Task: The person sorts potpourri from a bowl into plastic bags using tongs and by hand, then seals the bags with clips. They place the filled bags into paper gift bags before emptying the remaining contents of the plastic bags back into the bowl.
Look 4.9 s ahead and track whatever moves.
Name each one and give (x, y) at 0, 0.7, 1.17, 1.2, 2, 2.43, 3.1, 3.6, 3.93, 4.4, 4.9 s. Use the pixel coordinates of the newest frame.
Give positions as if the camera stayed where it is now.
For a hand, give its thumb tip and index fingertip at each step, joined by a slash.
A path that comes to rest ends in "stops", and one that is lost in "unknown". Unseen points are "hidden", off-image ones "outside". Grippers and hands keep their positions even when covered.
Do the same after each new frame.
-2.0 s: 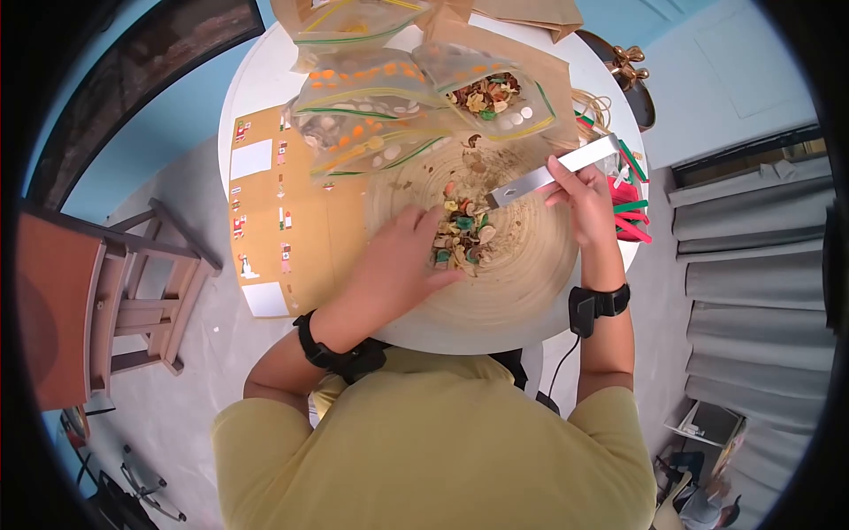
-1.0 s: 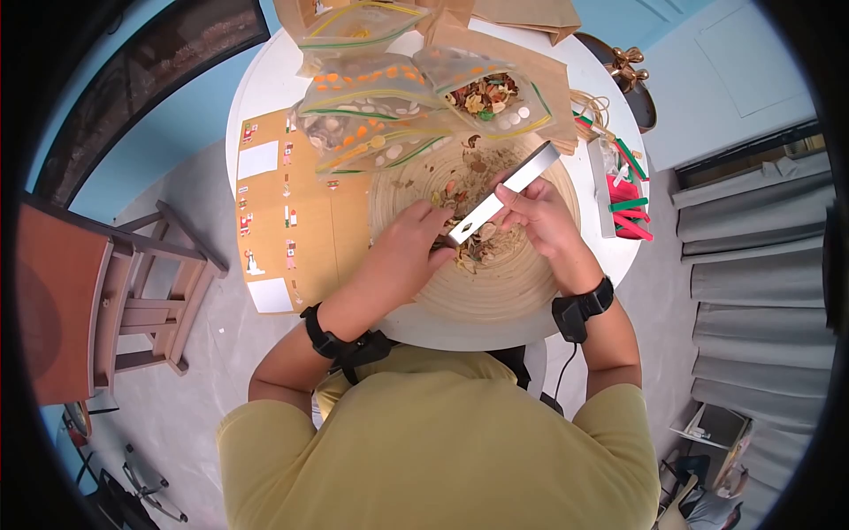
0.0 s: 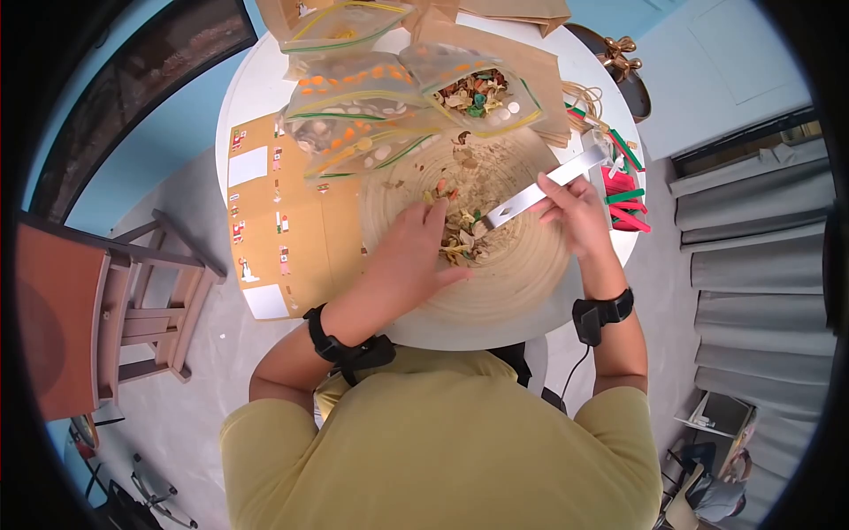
metal tongs: (545, 187) (524, 201) (564, 95) (570, 94) (521, 226) (517, 225) (506, 208) (504, 210) (547, 151) (549, 203) (506, 224)
left hand: (459, 272)/(440, 202) (455, 269)/(442, 213) (450, 278)/(438, 213) (449, 278)/(438, 213) (461, 283)/(454, 243) (457, 289)/(452, 245) (438, 284)/(439, 240) (438, 275)/(444, 236) (432, 280)/(436, 234) (424, 282)/(430, 240) (440, 286)/(441, 252)
right hand: (543, 176)/(540, 179) (516, 194)/(512, 192) (565, 87)/(564, 88) (567, 90)/(568, 91) (516, 218)/(514, 221) (516, 216)/(508, 219) (502, 202)/(498, 197) (499, 203)/(494, 202) (546, 140)/(540, 140) (547, 193)/(546, 183) (504, 215)/(497, 218)

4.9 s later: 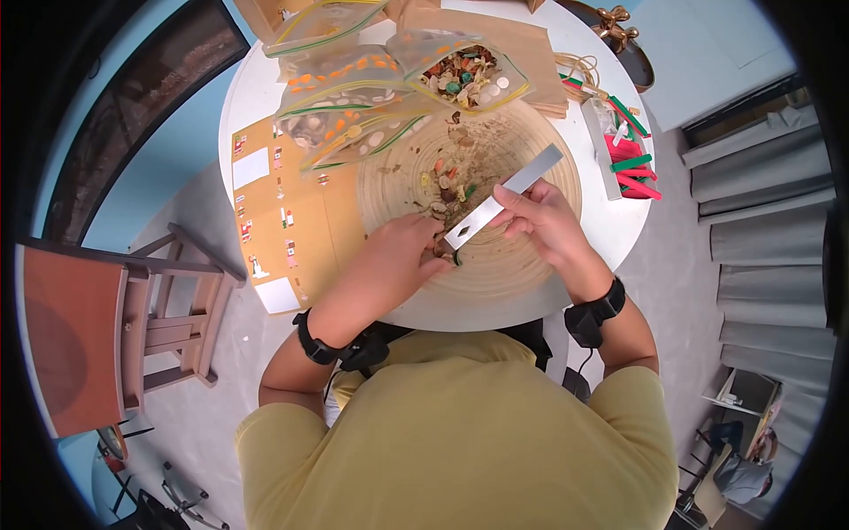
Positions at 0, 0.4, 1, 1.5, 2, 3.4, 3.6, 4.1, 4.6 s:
metal tongs: (504, 197) (501, 200) (565, 68) (534, 153) (506, 158) (526, 159) (545, 139) (581, 139) (521, 157)
left hand: (442, 265)/(441, 231) (440, 264)/(439, 230) (427, 259)/(425, 218) (424, 209)/(418, 176) (433, 213)/(438, 185) (437, 203)/(446, 181) (440, 202)/(444, 181) (445, 198)/(445, 182) (443, 194)/(445, 187)
right hand: (500, 188)/(496, 193) (495, 190)/(493, 194) (556, 66)/(552, 62) (523, 146)/(527, 149) (495, 152)/(496, 157) (499, 168)/(507, 162) (516, 144)/(525, 138) (571, 134)/(577, 122) (498, 177)/(504, 154)

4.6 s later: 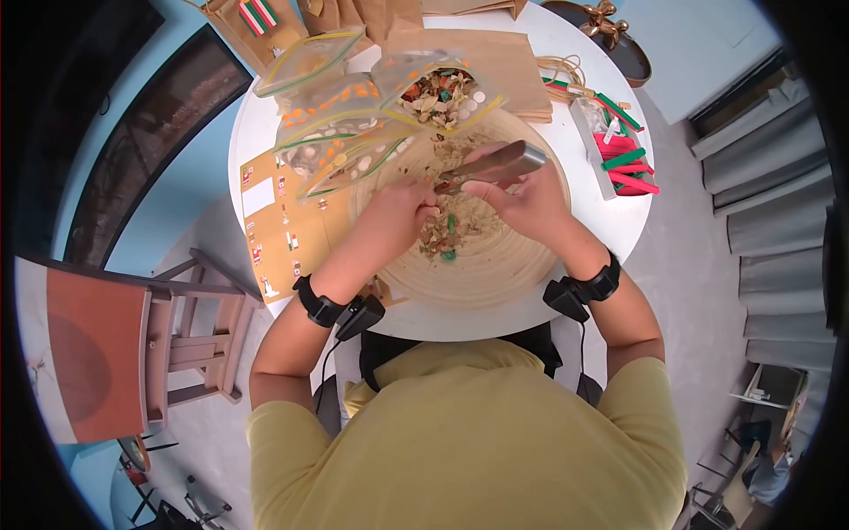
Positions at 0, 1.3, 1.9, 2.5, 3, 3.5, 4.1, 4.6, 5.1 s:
metal tongs: (494, 167) (585, 121) (562, 143) (565, 141) (552, 150) (553, 146) (555, 146) (556, 146) (548, 158)
left hand: (428, 210)/(429, 203) (449, 154)/(453, 135) (454, 226)/(443, 220) (462, 140)/(448, 131) (453, 258)/(454, 247) (456, 236)/(458, 228) (478, 174)/(481, 165) (430, 191)/(425, 177) (409, 214)/(404, 207)
right hand: (473, 189)/(476, 166) (594, 115)/(579, 108) (559, 136)/(555, 129) (563, 134)/(558, 128) (545, 152)/(542, 136) (545, 144)/(544, 131) (549, 144)/(546, 131) (546, 145)/(548, 131) (563, 139)/(559, 134)

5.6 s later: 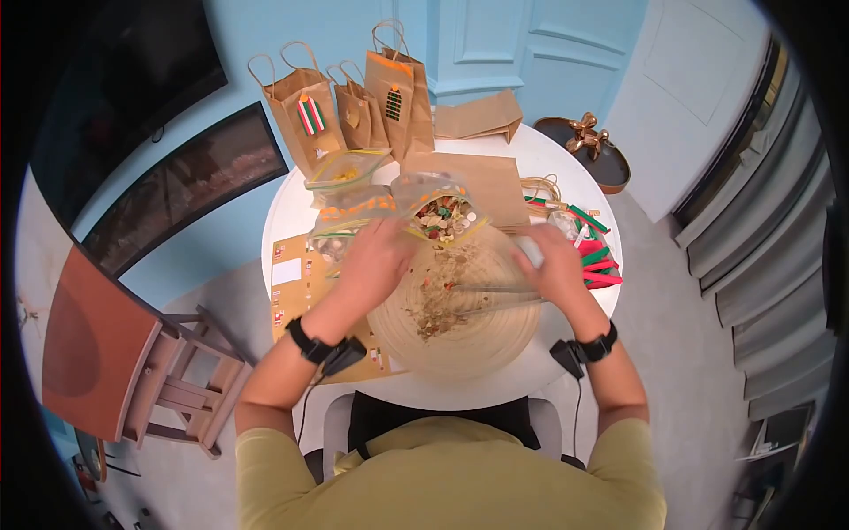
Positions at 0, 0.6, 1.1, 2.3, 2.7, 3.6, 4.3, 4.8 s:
zip bag with orange dots holding mixed potpourri: (442, 213) (446, 158) (463, 148) (457, 232) (449, 214) (472, 210) (462, 215) (452, 210)
left hand: (408, 256)/(415, 244) (395, 102)/(385, 99) (416, 108)/(407, 100) (451, 253)/(449, 237) (464, 224)/(458, 192) (464, 201)/(476, 182) (478, 201)/(481, 174) (448, 188)/(450, 168)
right hand: (519, 249)/(527, 238) (506, 111)/(509, 109) (536, 115)/(538, 114) (489, 257)/(482, 232) (485, 220)/(483, 211) (502, 196)/(502, 171) (485, 204)/(485, 189) (478, 196)/(474, 175)

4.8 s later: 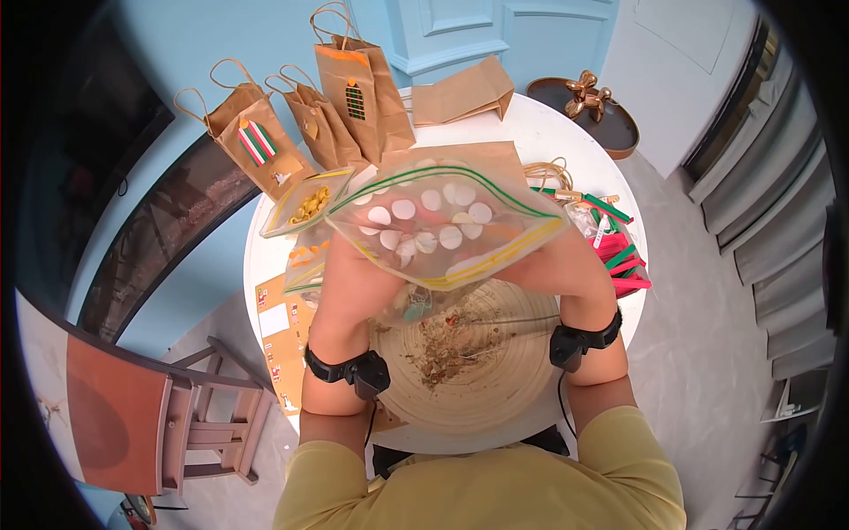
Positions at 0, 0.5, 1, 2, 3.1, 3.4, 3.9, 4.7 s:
zip bag with orange dots holding mixed potpourri: (440, 240) (463, 249) (460, 233) (467, 246) (491, 267) (452, 266) (467, 240) (462, 228)
left hand: (423, 241)/(423, 211) (464, 258)/(460, 225) (445, 238)/(431, 201) (406, 215)/(397, 219) (363, 264)/(371, 224) (350, 225)/(349, 191) (346, 204)/(364, 171) (329, 180)/(317, 179)
right hand: (469, 249)/(458, 220) (461, 230)/(448, 219) (496, 205)/(492, 186) (526, 197)/(530, 196) (628, 247)/(594, 205) (564, 240)/(549, 217) (575, 177)/(559, 186) (577, 170)/(576, 160)

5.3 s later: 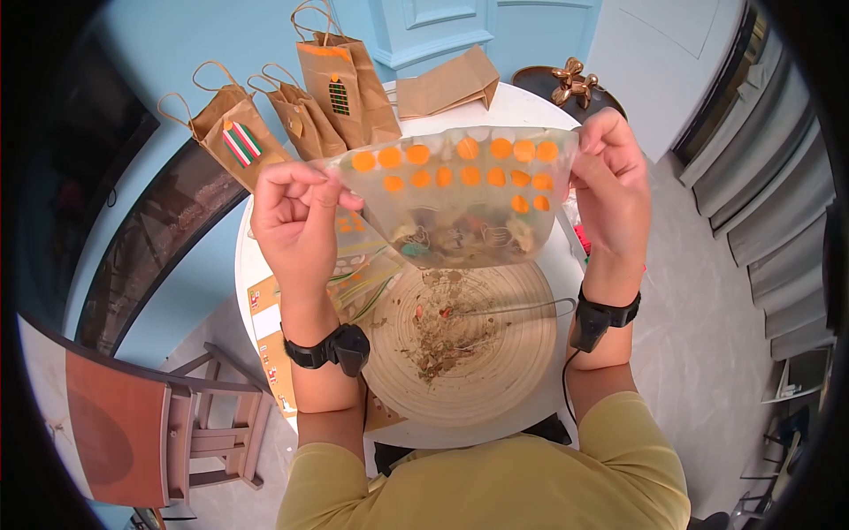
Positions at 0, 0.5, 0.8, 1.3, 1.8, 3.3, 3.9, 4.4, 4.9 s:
zip bag with orange dots holding mixed potpourri: (459, 197) (438, 229) (445, 205) (471, 297) (473, 383) (468, 397) (450, 338) (458, 321) (469, 360)
left hand: (330, 178)/(313, 179) (314, 181)/(296, 176) (351, 170)/(336, 166) (356, 246)/(342, 243) (363, 379)/(381, 372) (360, 396)/(359, 408) (350, 364)/(361, 382) (360, 307)/(371, 329) (343, 322)/(356, 345)
right hand: (575, 152)/(587, 145) (542, 180)/(553, 169) (530, 165)/(537, 156) (582, 232)/(582, 236) (578, 346)/(562, 348) (566, 366)/(569, 374) (564, 318)/(563, 332) (549, 260)/(551, 276) (571, 287)/(570, 296)

